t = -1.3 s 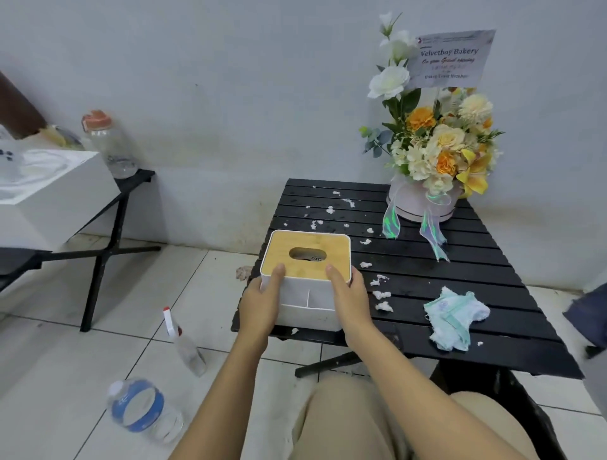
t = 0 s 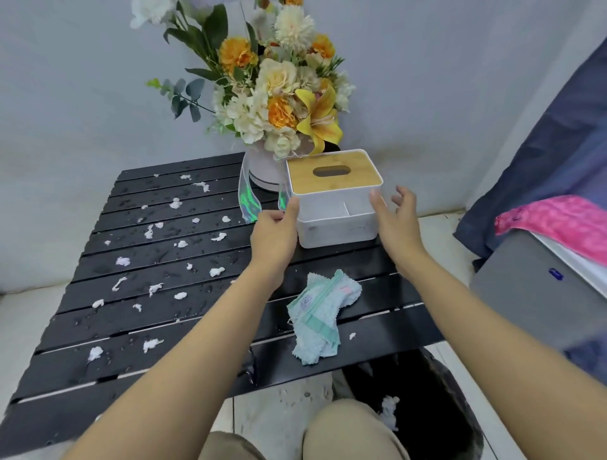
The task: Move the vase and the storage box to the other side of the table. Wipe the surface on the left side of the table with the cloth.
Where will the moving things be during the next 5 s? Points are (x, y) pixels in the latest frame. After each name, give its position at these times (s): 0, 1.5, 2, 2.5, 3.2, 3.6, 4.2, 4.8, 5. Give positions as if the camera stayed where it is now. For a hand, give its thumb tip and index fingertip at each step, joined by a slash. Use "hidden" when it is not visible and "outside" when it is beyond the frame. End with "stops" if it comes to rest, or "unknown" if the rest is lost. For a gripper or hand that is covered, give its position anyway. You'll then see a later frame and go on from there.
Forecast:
white storage box with wooden lid: (334, 197) (317, 198) stops
light teal cloth: (321, 313) (110, 141) (159, 168) (169, 173) (136, 163) (161, 159) (191, 177) (183, 156) (196, 165)
left hand: (296, 195)/(295, 222) (116, 139)/(114, 145) (162, 173)/(159, 166) (168, 178)/(165, 168) (137, 162)/(131, 163) (158, 158)/(154, 159) (194, 176)/(196, 177) (180, 155)/(177, 161) (207, 160)/(209, 162)
right hand: (372, 192)/(394, 186) (237, 199)/(238, 192) stops

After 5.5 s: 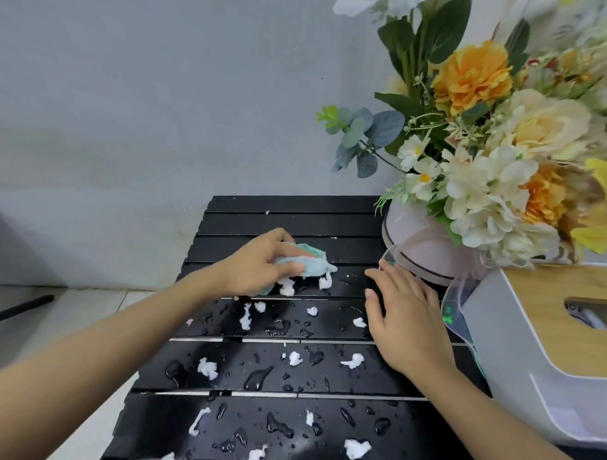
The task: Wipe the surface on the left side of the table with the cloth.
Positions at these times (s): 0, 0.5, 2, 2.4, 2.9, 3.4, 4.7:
light teal cloth: (303, 263) (280, 235) (312, 223) (313, 217) (317, 224) (319, 225) (313, 224)
left hand: (301, 262)/(308, 256) (284, 236)/(281, 231) (332, 224)/(326, 216) (335, 219)/(327, 209) (335, 229)/(333, 219) (332, 225)/(333, 220) (321, 228)/(320, 215)
right hand: (374, 293)/(369, 278) (374, 292)/(368, 278) (373, 290)/(369, 276) (374, 289)/(369, 274) (372, 290)/(368, 274) (373, 290)/(369, 275) (377, 285)/(373, 265)

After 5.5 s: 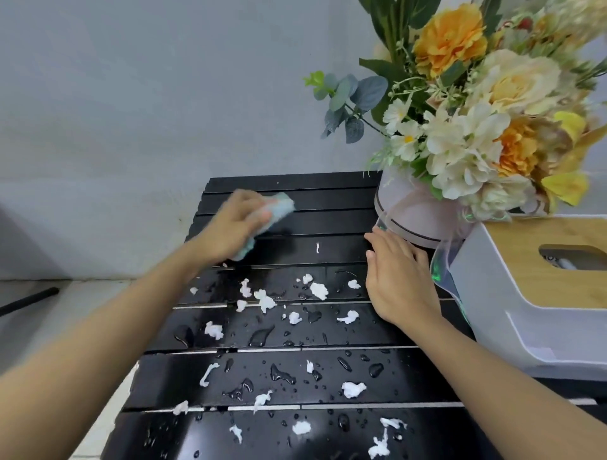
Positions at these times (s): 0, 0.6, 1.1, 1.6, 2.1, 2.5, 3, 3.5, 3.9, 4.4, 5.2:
light teal cloth: (268, 216) (220, 216) (229, 212) (273, 210) (302, 200) (328, 259) (312, 287) (312, 288) (292, 292) (284, 202) (299, 212)
left hand: (272, 208)/(277, 200) (223, 210)/(224, 208) (238, 204)/(232, 225) (278, 201)/(272, 223) (308, 201)/(309, 193) (333, 247)/(341, 246) (300, 232)/(346, 245) (269, 205)/(263, 203) (305, 269)/(302, 256) (304, 224)/(282, 186) (304, 227)/(297, 209)
right hand: (373, 252)/(367, 235) (372, 253)/(368, 236) (373, 254)/(369, 237) (373, 254)/(368, 236) (372, 252)/(368, 234) (375, 253)/(368, 238) (324, 234)/(310, 241) (322, 225)/(324, 220) (373, 203)/(324, 232) (389, 292)/(381, 265) (399, 288)/(396, 268)

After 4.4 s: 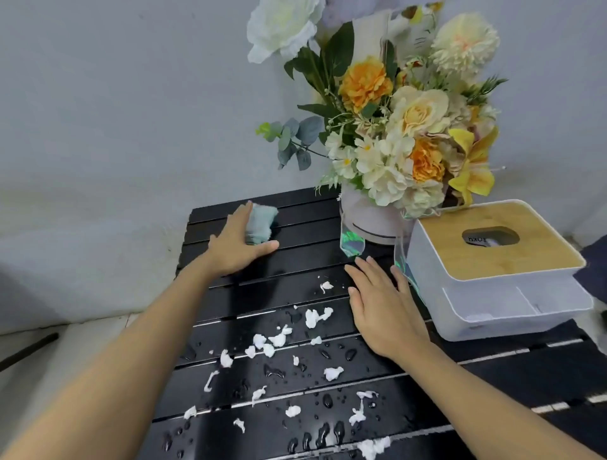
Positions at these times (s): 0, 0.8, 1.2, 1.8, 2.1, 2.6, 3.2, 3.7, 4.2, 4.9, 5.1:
light teal cloth: (259, 223) (273, 230) (274, 228) (291, 252) (230, 274) (317, 351) (279, 352) (306, 404) (267, 454) outside (370, 450)
white paper scraps: (289, 359) (289, 359) (289, 359) (289, 359) (289, 359) (319, 391) (322, 405) (349, 415) (346, 413) (346, 413) (364, 431)
left hand: (279, 239)/(256, 209) (278, 243)/(272, 227) (284, 234)/(271, 225) (293, 262)/(287, 247) (234, 278)/(232, 287) (320, 368)/(322, 348) (278, 357)/(275, 353) (314, 399)/(312, 418) outside/(268, 457) outside outside/(366, 459)
right hand: (355, 287)/(349, 265) (363, 282)/(363, 266) (364, 283)/(362, 262) (370, 289)/(362, 254) (372, 289)/(359, 269) (394, 359)/(384, 319) (391, 354)/(384, 319) (397, 356)/(383, 328) (456, 417)/(431, 373) stops

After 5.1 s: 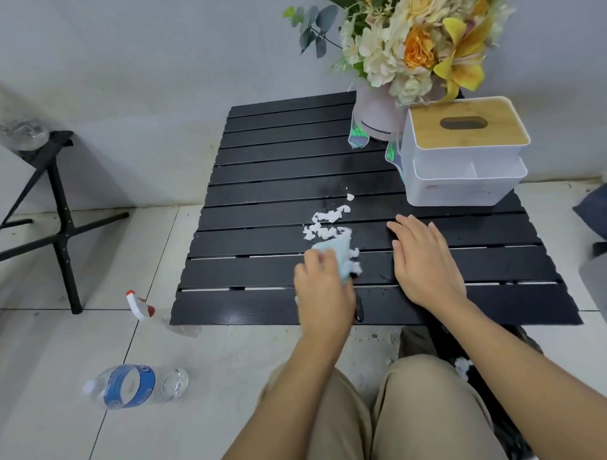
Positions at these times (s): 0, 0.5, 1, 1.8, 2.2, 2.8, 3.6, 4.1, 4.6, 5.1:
light teal cloth: (337, 253) (295, 226) (294, 188) (357, 216) (333, 257) (329, 218) (382, 255) (386, 219) (499, 255) (470, 241)
white paper scraps: (332, 231) (366, 226) (366, 226) (375, 242) (370, 243) (370, 243) (370, 243) (370, 243) (516, 275) (524, 296)
left hand: (344, 276)/(333, 258) (303, 245)/(293, 232) (295, 201)/(285, 195) (351, 221)/(349, 234) (336, 277)/(322, 260) (333, 232)/(320, 220) (381, 275)/(374, 246) (391, 232)/(381, 219) (494, 264)/(497, 254) (478, 252)/(474, 247)
right hand: (400, 241)/(392, 226) (403, 240)/(398, 224) (410, 242)/(404, 224) (419, 242)/(407, 224) (465, 248)/(477, 231) (468, 248)/(478, 231) (546, 255)/(550, 232) (551, 254)/(544, 231) stops

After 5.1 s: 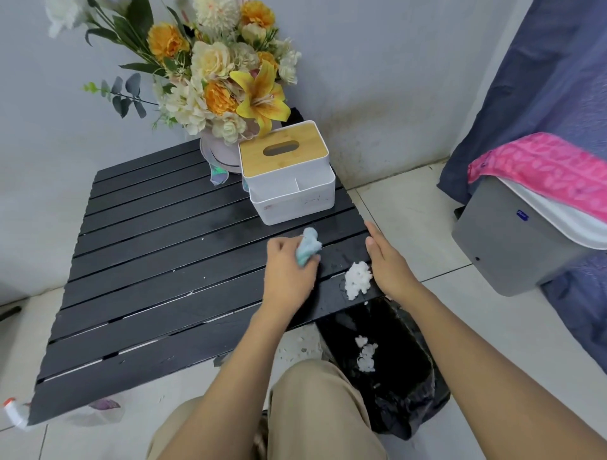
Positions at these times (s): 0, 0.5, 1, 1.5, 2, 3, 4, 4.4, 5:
light teal cloth: (307, 246) (350, 287) (304, 298) (211, 309) (91, 349) (131, 302) (176, 269) (190, 283) (200, 278)
white paper scraps: (358, 280) (369, 294) (363, 355) (363, 355) (363, 355) (363, 355) hidden hidden hidden
left hand: (315, 253)/(313, 250) (346, 297)/(354, 281) (320, 295)/(322, 286) (193, 278)/(225, 274) (82, 327)/(46, 305) (141, 306)/(140, 292) (183, 273)/(190, 263) (206, 286)/(213, 278) (203, 286)/(220, 278)
right hand: (370, 237)/(366, 220) (369, 236)/(364, 218) (370, 238)/(366, 225) (217, 273)/(217, 265) (230, 267)/(234, 255) stops

